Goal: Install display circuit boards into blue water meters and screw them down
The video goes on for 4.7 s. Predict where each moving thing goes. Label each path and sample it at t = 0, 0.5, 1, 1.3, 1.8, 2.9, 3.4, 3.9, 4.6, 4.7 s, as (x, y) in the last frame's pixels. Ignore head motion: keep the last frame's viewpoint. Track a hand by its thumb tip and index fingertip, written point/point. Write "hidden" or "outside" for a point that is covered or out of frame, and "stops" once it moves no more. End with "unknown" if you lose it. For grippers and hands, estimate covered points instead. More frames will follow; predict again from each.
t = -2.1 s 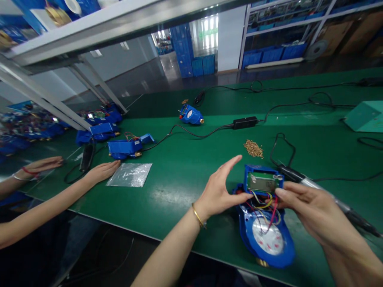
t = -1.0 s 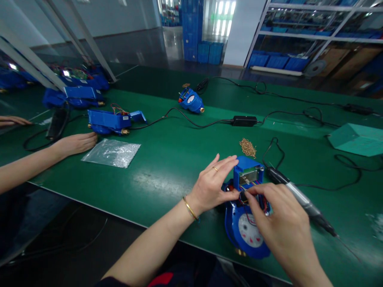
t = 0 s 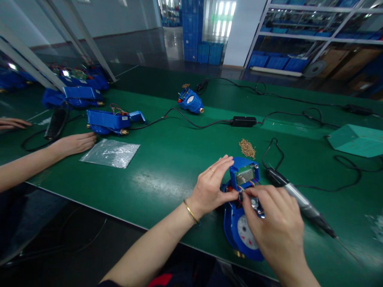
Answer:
blue water meter: (239, 221) (237, 219) (237, 218) (235, 218) (235, 218) (246, 220) (248, 219) (248, 220) (249, 216) (250, 217)
green display circuit board in blue holder: (245, 175) (243, 176) (240, 176) (242, 178) (242, 177) (243, 175) (248, 182) (252, 186) (252, 182) (253, 182)
left hand: (237, 188)/(237, 163) (237, 190)/(233, 163) (238, 191)/(231, 171) (239, 194)/(232, 174) (242, 189)/(235, 171) (242, 187)/(235, 168) (244, 195)/(239, 171) (251, 202)/(246, 173) (249, 196)/(249, 170) (249, 196)/(249, 170)
right hand: (244, 195)/(246, 197) (243, 195)/(245, 193) (242, 191)/(241, 200) (240, 189)/(239, 203) (240, 192)/(238, 198) (251, 192)/(248, 202) (254, 193)/(248, 192) (264, 195)/(264, 192) (263, 197)/(263, 199) (264, 197)/(261, 199)

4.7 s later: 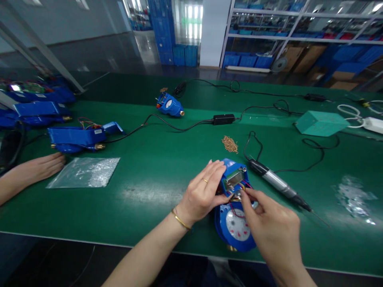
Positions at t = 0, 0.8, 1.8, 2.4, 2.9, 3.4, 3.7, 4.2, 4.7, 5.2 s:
green display circuit board in blue holder: (234, 179) (230, 179) (229, 178) (228, 180) (228, 179) (229, 179) (228, 178) stops
left hand: (233, 193)/(229, 168) (229, 192)/(224, 168) (229, 190)/(223, 169) (229, 191)/(222, 168) (231, 192)/(222, 168) (230, 191)/(221, 168) (230, 190)/(221, 167) (228, 191)/(218, 167) stops
right hand: (245, 192)/(244, 193) (239, 193)/(238, 194) (239, 190)/(239, 194) (237, 191)/(238, 194) (236, 192)/(236, 195) (237, 192)/(237, 191) (237, 192)/(237, 191) (236, 191)/(234, 191) stops

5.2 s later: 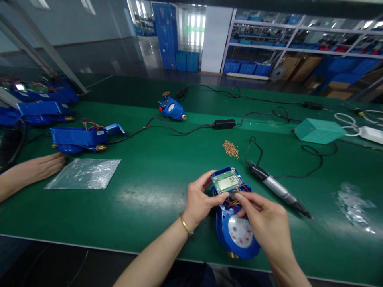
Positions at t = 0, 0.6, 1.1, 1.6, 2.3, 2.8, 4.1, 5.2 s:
left hand: (229, 194)/(219, 174) (235, 200)/(228, 178) (242, 198)/(230, 177) (242, 198)/(229, 177) (241, 200)/(233, 174) (240, 198)/(229, 175) (240, 199)/(228, 175) (238, 196)/(226, 174)
right hand: (237, 196)/(234, 196) (238, 197)/(236, 202) (239, 198)/(235, 204) (248, 205)/(261, 203) (252, 189)/(255, 195) (247, 191)/(249, 196) (246, 193)/(239, 194) (244, 195)/(238, 200)

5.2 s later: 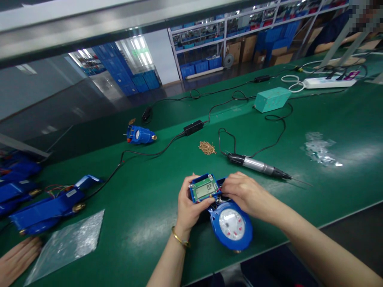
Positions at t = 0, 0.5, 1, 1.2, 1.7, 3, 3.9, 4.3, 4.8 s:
green display circuit board in blue holder: (205, 190) (208, 195) (208, 196) (210, 198) (215, 200) (220, 195) (225, 195) (225, 194) (222, 196)
left hand: (215, 198)/(202, 181) (221, 203)/(205, 181) (218, 202)/(201, 182) (217, 206)/(202, 186) (226, 211)/(208, 185) (231, 206)/(217, 184) (238, 209)/(220, 187) (236, 207)/(220, 187) (234, 207)/(218, 188)
right hand: (225, 192)/(221, 200) (222, 192)/(215, 195) (221, 192)/(214, 195) (220, 192)/(215, 196) (223, 193)/(219, 200) (229, 201)/(218, 201) (231, 200)/(224, 195) (243, 209)/(238, 196) (237, 203)/(233, 199)

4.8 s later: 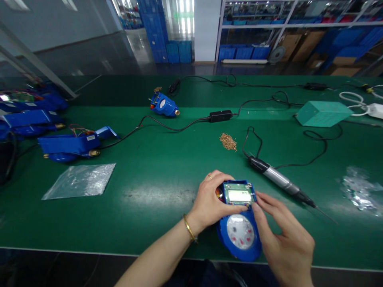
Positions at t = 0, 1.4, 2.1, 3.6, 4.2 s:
blue water meter: (239, 222) (237, 221) (231, 211) (230, 215) (230, 216)
left hand: (249, 210)/(237, 185) (240, 217)/(235, 185) (238, 208)/(239, 181) (237, 208)/(231, 179) (238, 210)/(232, 179)
right hand: (258, 208)/(253, 202) (271, 197)/(259, 191) (222, 149)/(224, 147) (219, 182)/(229, 183) (219, 177)/(231, 183)

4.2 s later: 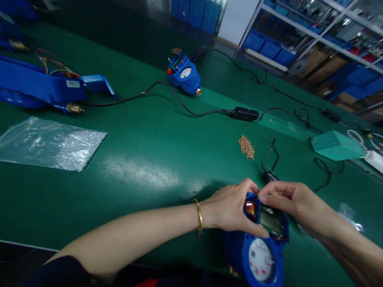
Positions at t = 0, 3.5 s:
blue water meter: (256, 243) (257, 234)
left hand: (271, 242)/(259, 196) (273, 245)/(264, 202)

